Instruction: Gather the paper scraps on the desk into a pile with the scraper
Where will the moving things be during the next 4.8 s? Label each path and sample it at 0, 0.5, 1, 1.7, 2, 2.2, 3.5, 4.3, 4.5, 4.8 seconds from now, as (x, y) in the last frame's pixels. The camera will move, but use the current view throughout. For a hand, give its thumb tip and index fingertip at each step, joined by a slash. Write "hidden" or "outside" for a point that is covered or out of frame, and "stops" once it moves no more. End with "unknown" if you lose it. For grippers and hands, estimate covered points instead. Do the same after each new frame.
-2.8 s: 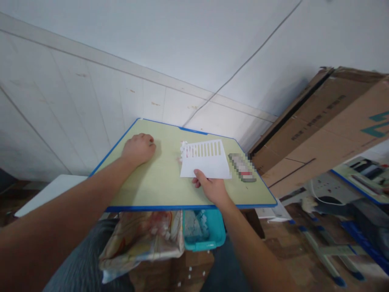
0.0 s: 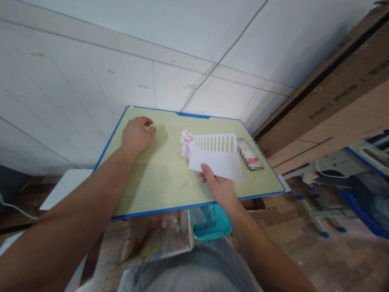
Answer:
white slotted plastic scraper: (215, 157) (216, 162) (217, 165) (211, 168) (210, 169) (209, 172) (221, 161) (218, 158) (215, 160) (209, 167)
right hand: (200, 165)/(202, 181) (201, 171)/(206, 188) (203, 175)/(203, 188) (203, 182)/(203, 193) (202, 183)/(203, 196) (202, 187)/(204, 200) (211, 169)/(209, 179) (208, 165)/(206, 178) (205, 171)/(205, 187) (201, 178)/(199, 195)

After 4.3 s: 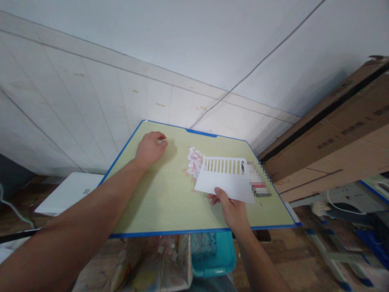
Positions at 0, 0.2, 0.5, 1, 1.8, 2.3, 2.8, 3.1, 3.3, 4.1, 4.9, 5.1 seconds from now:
white slotted plastic scraper: (225, 178) (222, 180) (216, 187) (215, 189) (207, 196) (232, 178) (221, 172) (221, 172) (218, 175) (218, 180) (216, 187) (215, 188)
right hand: (214, 185)/(211, 198) (211, 190)/(209, 208) (206, 197)/(203, 216) (205, 202)/(204, 222) (199, 209)/(199, 227) (218, 187)/(216, 203) (210, 181)/(209, 193) (211, 182)/(209, 195) (209, 185)/(207, 199) (209, 192)/(207, 207) (207, 200)/(206, 217) (206, 202)/(208, 221)

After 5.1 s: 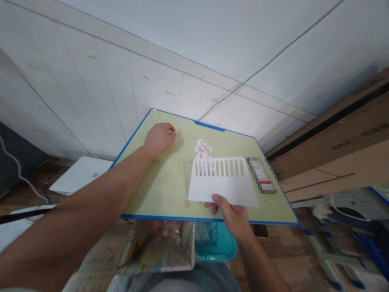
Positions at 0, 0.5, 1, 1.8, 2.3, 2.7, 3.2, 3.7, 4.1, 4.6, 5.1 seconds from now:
white slotted plastic scraper: (221, 181) (216, 185) (214, 187) (212, 187) (225, 155) (222, 154) (220, 158) (220, 151) (210, 153) (212, 159) (216, 171)
left hand: (172, 133)/(174, 132) (172, 133)/(174, 133) (172, 133)/(174, 132) (172, 134)/(174, 133) (171, 135)/(169, 129) (171, 135)/(168, 130) (172, 135)/(167, 129) (168, 132)/(162, 125) stops
right hand: (212, 193)/(212, 212) (207, 199)/(209, 213) (205, 202)/(211, 211) (207, 200)/(210, 207) (214, 164)/(210, 170) (212, 165)/(208, 169) (212, 169)/(208, 171) (209, 161)/(206, 165) (202, 164)/(201, 168) (203, 171)/(201, 176) (205, 184)/(206, 200)

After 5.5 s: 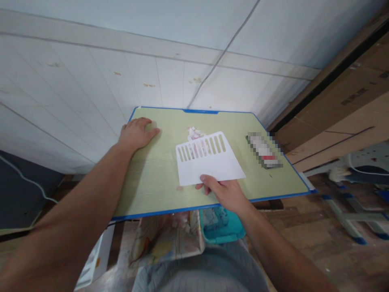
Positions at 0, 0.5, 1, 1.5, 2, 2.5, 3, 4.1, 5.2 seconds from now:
white slotted plastic scraper: (207, 161) (204, 164) (202, 166) (202, 169) (203, 170) (203, 171) (222, 146) (219, 154) (223, 161)
right hand: (200, 178)/(201, 189) (198, 181)/(200, 191) (196, 185)/(200, 190) (199, 187)/(201, 191) (199, 188)/(202, 192) (202, 186)/(201, 189) (210, 158)/(209, 168) (210, 168)/(210, 181) (214, 174)/(213, 187)

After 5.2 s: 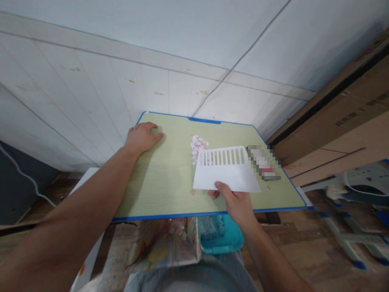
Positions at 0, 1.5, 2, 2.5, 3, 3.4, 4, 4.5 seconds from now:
white slotted plastic scraper: (225, 170) (222, 175) (220, 177) (216, 180) (219, 175) (227, 170) (240, 160) (235, 148)
left hand: (162, 133)/(159, 128) (161, 133)/(157, 128) (161, 133)/(157, 128) (161, 133)/(156, 128) (161, 133)/(157, 128) (161, 133)/(156, 128) (159, 139)/(157, 137) (167, 139)/(167, 137)
right hand: (215, 182)/(213, 195) (216, 190)/(217, 202) (215, 193)/(216, 204) (214, 196)/(215, 202) (215, 191)/(216, 201) (218, 183)/(219, 196) (227, 164)/(225, 166) (223, 155)/(222, 157)

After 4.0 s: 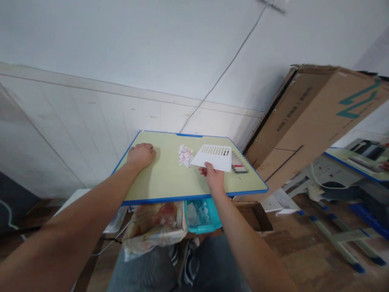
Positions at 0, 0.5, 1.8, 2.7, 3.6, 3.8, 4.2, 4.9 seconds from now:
white slotted plastic scraper: (213, 157) (210, 150) (189, 145) (191, 145) (188, 146) (195, 150) (212, 162) (212, 165)
left hand: (153, 150)/(151, 150) (159, 149)/(159, 149) (164, 144)/(165, 143) stops
right hand: (204, 161)/(204, 164) (201, 155)/(201, 157) (186, 155)/(190, 160) (188, 155)/(191, 158) (187, 158)/(191, 159) (192, 160)/(195, 167) (205, 170)/(209, 183) (206, 172)/(209, 183)

